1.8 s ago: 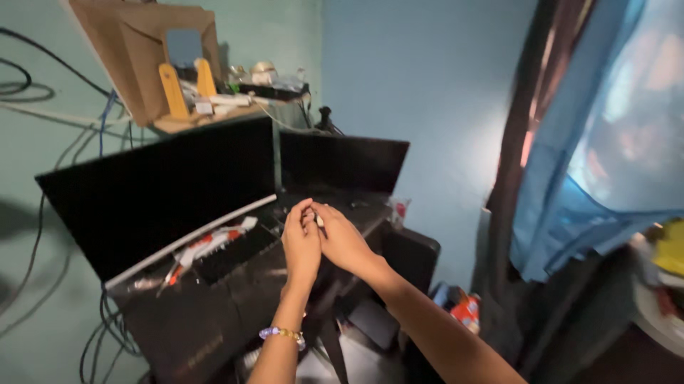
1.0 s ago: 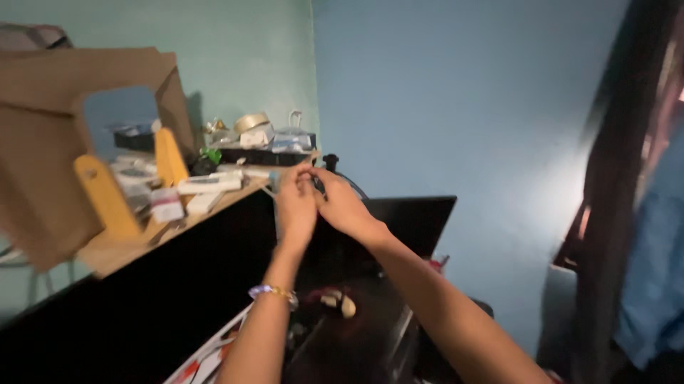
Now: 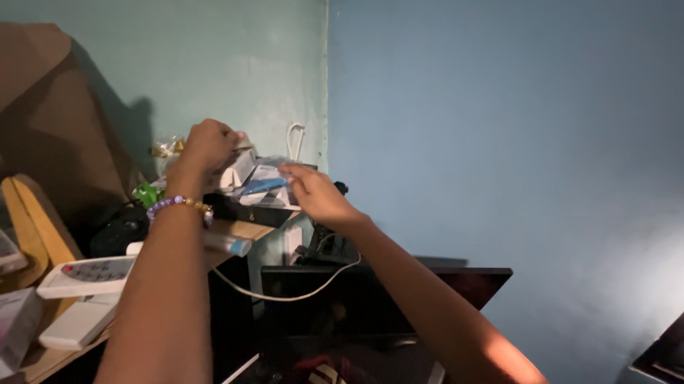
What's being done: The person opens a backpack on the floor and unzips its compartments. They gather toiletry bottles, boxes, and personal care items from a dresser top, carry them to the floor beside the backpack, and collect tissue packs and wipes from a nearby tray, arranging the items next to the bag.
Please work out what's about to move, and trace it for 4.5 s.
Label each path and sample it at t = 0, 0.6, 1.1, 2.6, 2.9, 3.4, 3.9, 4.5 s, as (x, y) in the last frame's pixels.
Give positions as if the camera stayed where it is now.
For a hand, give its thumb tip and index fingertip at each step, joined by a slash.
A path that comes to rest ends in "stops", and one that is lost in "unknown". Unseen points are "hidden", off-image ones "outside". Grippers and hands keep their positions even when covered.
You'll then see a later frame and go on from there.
roll of clear tape: (242, 142) (247, 121) (275, 162) hidden hidden hidden hidden outside
left hand: (242, 135)/(235, 141) (248, 125)/(247, 122) (286, 160)/(288, 151) unknown
right hand: (295, 183)/(283, 172) (283, 181)/(282, 172) (298, 181)/(316, 135) unknown

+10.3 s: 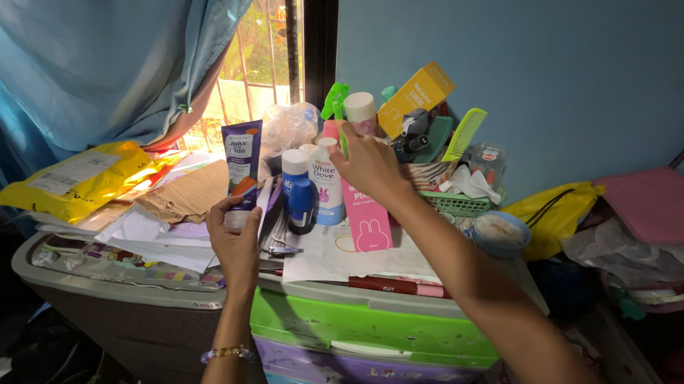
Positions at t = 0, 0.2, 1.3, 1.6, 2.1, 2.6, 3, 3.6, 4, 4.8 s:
purple lotion tube: (242, 171) (242, 172) (196, 195) (110, 252) outside outside outside outside outside outside
white baby powder bottle: (327, 183) (328, 185) (348, 167) (311, 169) outside outside outside outside outside outside
pink box with bunny drawing: (367, 215) (368, 211) (412, 201) (400, 228) outside outside outside outside outside outside
left hand: (258, 209)/(241, 200) (259, 210)/(242, 201) (212, 241)/(191, 229) (119, 315)/(98, 301) outside outside outside outside outside outside
right hand: (331, 147)/(341, 123) (321, 153)/(331, 116) (359, 142)/(370, 117) (314, 153)/(332, 112) outside outside outside outside outside outside

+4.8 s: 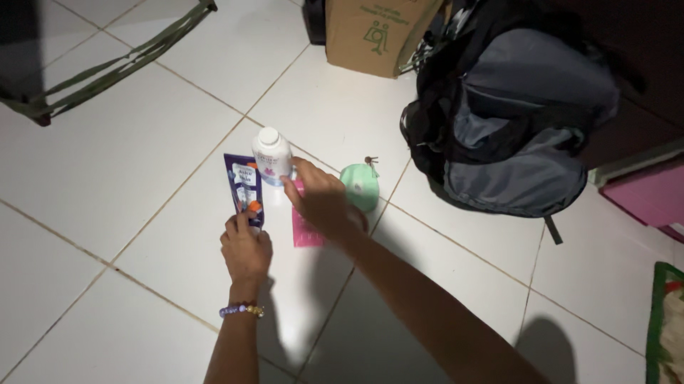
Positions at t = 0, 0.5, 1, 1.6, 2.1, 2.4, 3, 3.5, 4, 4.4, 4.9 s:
purple lotion tube: (246, 190) (252, 189) (268, 190) (265, 173) (265, 173) hidden hidden hidden hidden hidden hidden
pink box with bunny drawing: (307, 221) (298, 206) (301, 201) (311, 204) hidden hidden hidden hidden hidden hidden hidden
left hand: (260, 234)/(250, 213) (261, 230)/(239, 206) (275, 225)/(248, 207) (227, 145)/(194, 116) unknown
right hand: (283, 180)/(293, 164) (280, 207)/(285, 182) (293, 224)/(301, 176) (320, 162)/(318, 103) unknown

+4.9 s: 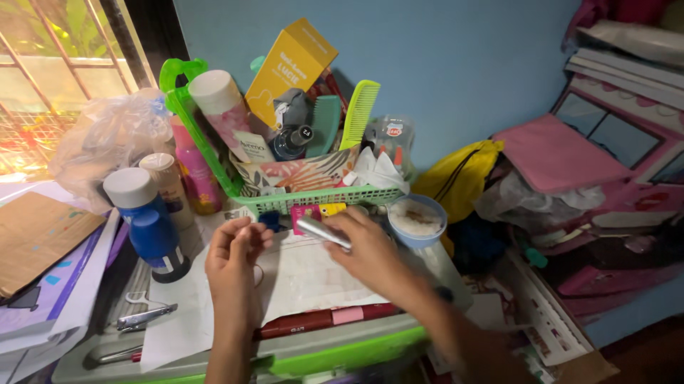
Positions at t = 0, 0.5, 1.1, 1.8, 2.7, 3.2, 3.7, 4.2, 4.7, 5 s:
yellow box with bunny drawing: (290, 71) (290, 71) (290, 71) (290, 71) (290, 71) (290, 71) (290, 71) (290, 71) (285, 59) (282, 19)
small silver tube: (324, 233) (249, 242) (250, 245) hidden (269, 274) (268, 271) (266, 277) (261, 273) (253, 275) (244, 273)
pink and yellow sunscreen stick: (316, 215) (314, 219) (314, 221) (251, 233) (262, 230) (260, 231) (264, 231) (252, 228) (243, 230) (233, 226)
small round white jar: hidden hidden hidden hidden (307, 215) (283, 221) (284, 212) (277, 208) (269, 210) (263, 206)
left hand: (244, 230)/(249, 223) (234, 241)/(235, 223) (226, 238)/(240, 222) (262, 225)/(266, 209) (263, 225)/(282, 215) (259, 223)/(273, 213) (262, 226)/(283, 209) (249, 222)/(270, 204) (240, 225)/(262, 206) (231, 223)/(256, 201)
right hand: (326, 247)/(324, 225) (321, 233)/(324, 209) (327, 240)/(328, 209) (338, 218)/(340, 210) (306, 230)/(308, 198) (283, 239)/(276, 205) (289, 221)/(282, 194) (292, 68)/(324, 10) (283, 60)/(315, 23) (282, 23)/outside

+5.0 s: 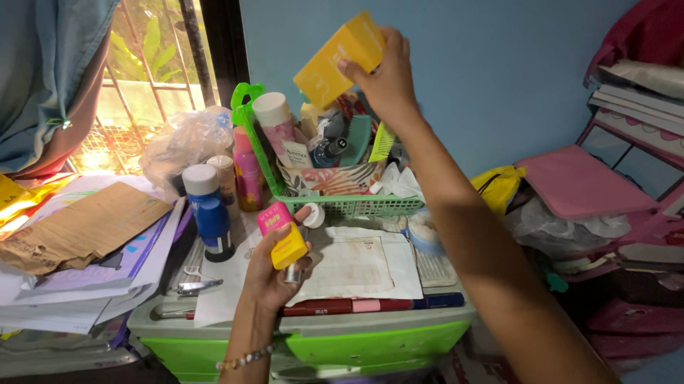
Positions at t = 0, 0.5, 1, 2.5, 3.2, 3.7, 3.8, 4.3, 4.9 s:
yellow box with bunny drawing: (339, 61) (287, 20) outside outside outside outside outside outside outside
small silver tube: (292, 273) (243, 273) outside outside hidden hidden hidden hidden outside
pink and yellow sunscreen stick: (281, 235) (213, 238) outside hidden outside outside outside outside outside
small round white jar: (312, 215) (262, 197) outside outside outside outside outside outside hidden
left hand: (285, 227)/(306, 211) (224, 218)/(253, 195) outside outside outside outside outside outside outside
right hand: (342, 64)/(376, 30) (291, 24)/outside outside outside outside outside outside outside outside

